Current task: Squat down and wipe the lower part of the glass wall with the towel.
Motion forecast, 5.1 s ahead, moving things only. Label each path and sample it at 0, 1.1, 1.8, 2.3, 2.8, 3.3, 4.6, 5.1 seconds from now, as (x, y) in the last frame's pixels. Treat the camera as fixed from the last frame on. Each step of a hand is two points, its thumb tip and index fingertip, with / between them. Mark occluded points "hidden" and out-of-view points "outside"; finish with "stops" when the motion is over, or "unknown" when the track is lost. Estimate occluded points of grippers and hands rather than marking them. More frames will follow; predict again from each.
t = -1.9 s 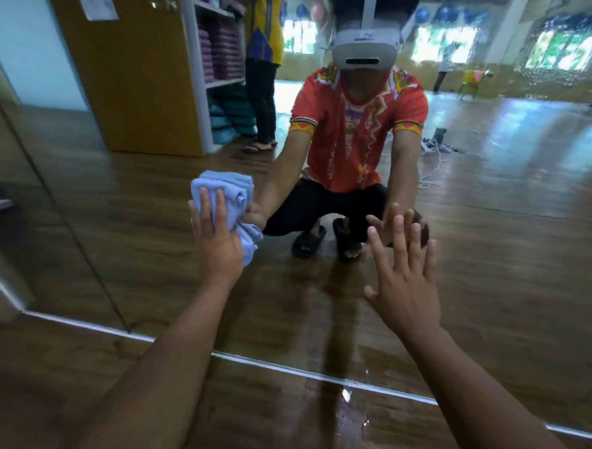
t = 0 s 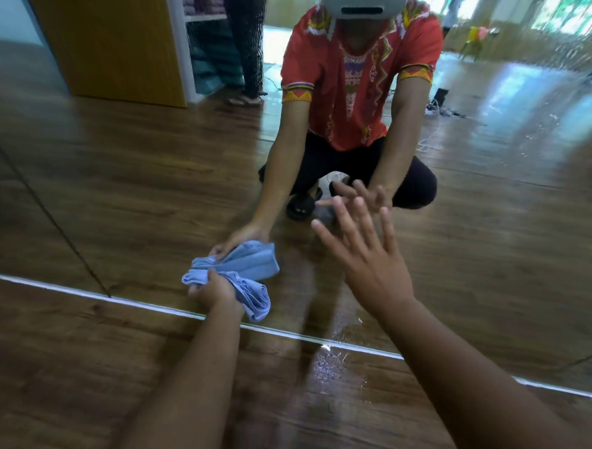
light blue folded towel: (231, 289) (227, 322) (240, 293) (223, 186) (239, 164) (242, 172) (279, 286) (274, 313)
left hand: (215, 267)/(207, 273) (224, 308)/(211, 307) (236, 279)/(210, 279) (239, 202)/(202, 166) (266, 207)/(254, 157) (269, 209)/(251, 166) (295, 286)/(262, 283) (272, 302)/(247, 308)
right hand: (348, 250)/(316, 218) (338, 251)/(305, 229) (335, 251)/(303, 229) (332, 266)/(311, 230) (390, 271)/(372, 218) (384, 270)/(373, 215) (404, 292)/(391, 263) (406, 289)/(392, 263)

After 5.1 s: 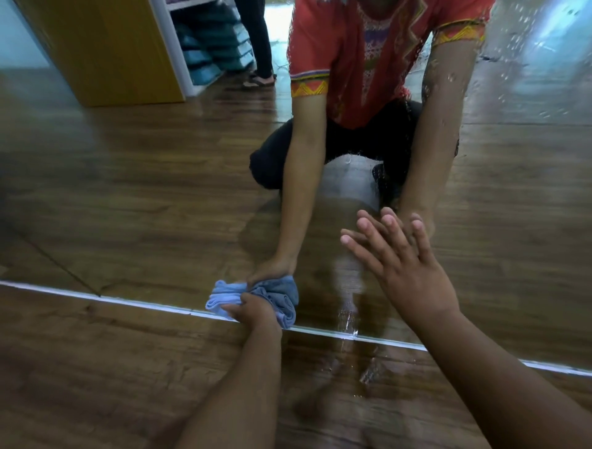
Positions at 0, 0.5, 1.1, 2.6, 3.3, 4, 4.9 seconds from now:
light blue folded towel: (248, 304) (260, 317) (295, 285) outside outside outside hidden
left hand: (241, 293)/(219, 300) (270, 314)/(256, 328) (298, 268)/(262, 277) unknown
right hand: (382, 268)/(349, 238) (380, 268)/(348, 237) (374, 274)/(349, 236) outside outside outside unknown

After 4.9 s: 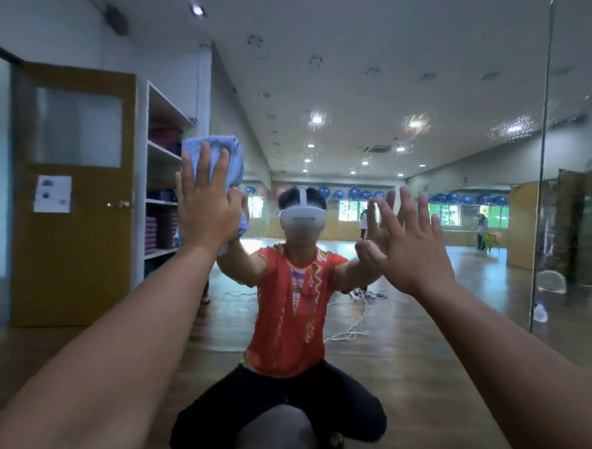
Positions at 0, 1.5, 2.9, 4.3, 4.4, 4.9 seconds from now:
light blue folded towel: (213, 178) (213, 184) (253, 223) (379, 144) (392, 175) (328, 162)
left hand: (229, 189)/(220, 150) (231, 186)/(214, 155) (265, 238)/(274, 201) (394, 162)/(406, 128) (410, 204)/(428, 171) (334, 176)/(343, 140)
right hand: (365, 239)/(382, 195) (352, 262)/(387, 195) (353, 277)/(385, 196) (435, 289)/(460, 200) stops

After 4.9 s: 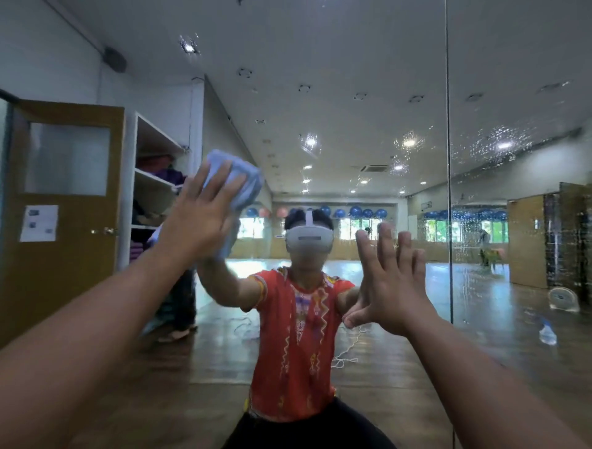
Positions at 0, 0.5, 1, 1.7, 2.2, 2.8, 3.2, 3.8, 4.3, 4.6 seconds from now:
light blue folded towel: (222, 194) (256, 297) (281, 181) (282, 184) (338, 163) (283, 187) (349, 242) (299, 191) (310, 178) (401, 164)
left hand: (230, 208)/(238, 172) (256, 307)/(286, 283) (296, 202)/(301, 164) (294, 203)/(299, 167) (358, 179)/(371, 143) (294, 201)/(305, 165) (360, 264)/(387, 236) (311, 207)/(316, 172) (330, 185)/(332, 152) (411, 190)/(433, 158)
right hand: (338, 327)/(364, 229) (340, 326)/(366, 229) (339, 323)/(365, 228) (397, 317)/(426, 230) (398, 317)/(425, 232) (398, 317)/(430, 232) (400, 315)/(429, 230) (403, 312)/(429, 229) (446, 319)/(478, 231) (449, 320)/(480, 231)

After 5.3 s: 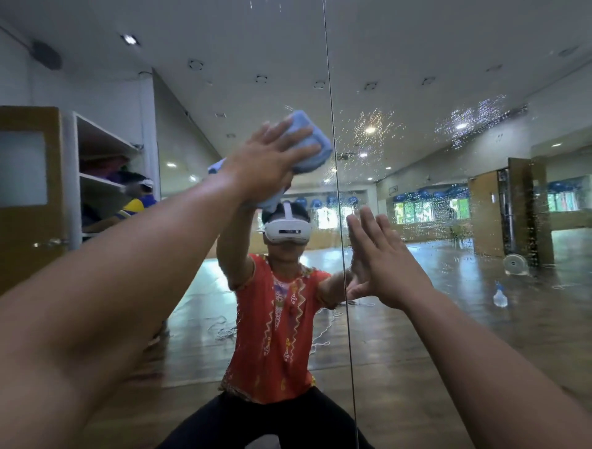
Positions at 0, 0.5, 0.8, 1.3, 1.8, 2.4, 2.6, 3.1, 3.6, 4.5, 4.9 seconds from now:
light blue folded towel: (282, 156) (290, 281) (277, 290) (296, 249) (278, 354) (303, 317) (295, 401) (297, 286) (267, 380) (188, 417) (169, 282)
left hand: (289, 172)/(312, 147) (296, 303)/(327, 286) (281, 293)/(316, 286) (305, 265)/(328, 243) (293, 369)/(322, 361) (314, 342)/(340, 324) (307, 412)/(338, 410) (309, 300)/(335, 282) (270, 386)/(306, 376) (200, 429)/(230, 423) (182, 292)/(197, 264)
right hand: (343, 295)/(355, 210) (345, 294)/(354, 212) (344, 294)/(354, 212) (343, 292)/(352, 213) (359, 370)/(364, 279) (364, 375)/(365, 281) (363, 376)/(365, 282) (363, 377)/(365, 283) (358, 376)/(363, 282) (278, 417)/(291, 324) (273, 426)/(293, 325)

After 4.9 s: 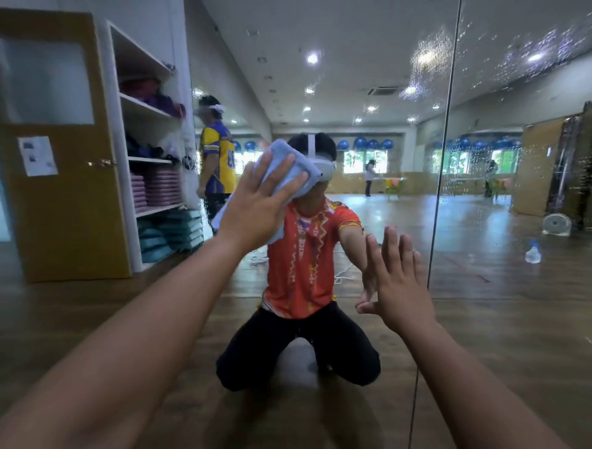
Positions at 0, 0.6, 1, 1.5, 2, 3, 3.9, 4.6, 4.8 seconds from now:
light blue folded towel: (270, 185) (234, 245) (238, 228) (163, 252) (248, 299) (261, 378) (294, 248) (323, 361) (317, 349)
left hand: (279, 197)/(298, 169) (231, 254)/(260, 233) (241, 246)/(265, 218) (176, 264)/(180, 223) (257, 309)/(283, 300) (271, 398)/(294, 395) (299, 263)/(319, 236) (335, 379)/(362, 370) (327, 364)/(359, 358)
right hand: (355, 317)/(378, 238) (354, 314)/(378, 235) (352, 311)/(374, 235) (340, 335)/(341, 248) (339, 327)/(342, 246) (341, 318)/(341, 245) (404, 351)/(411, 276) (406, 361)/(416, 283) (405, 362)/(418, 282)

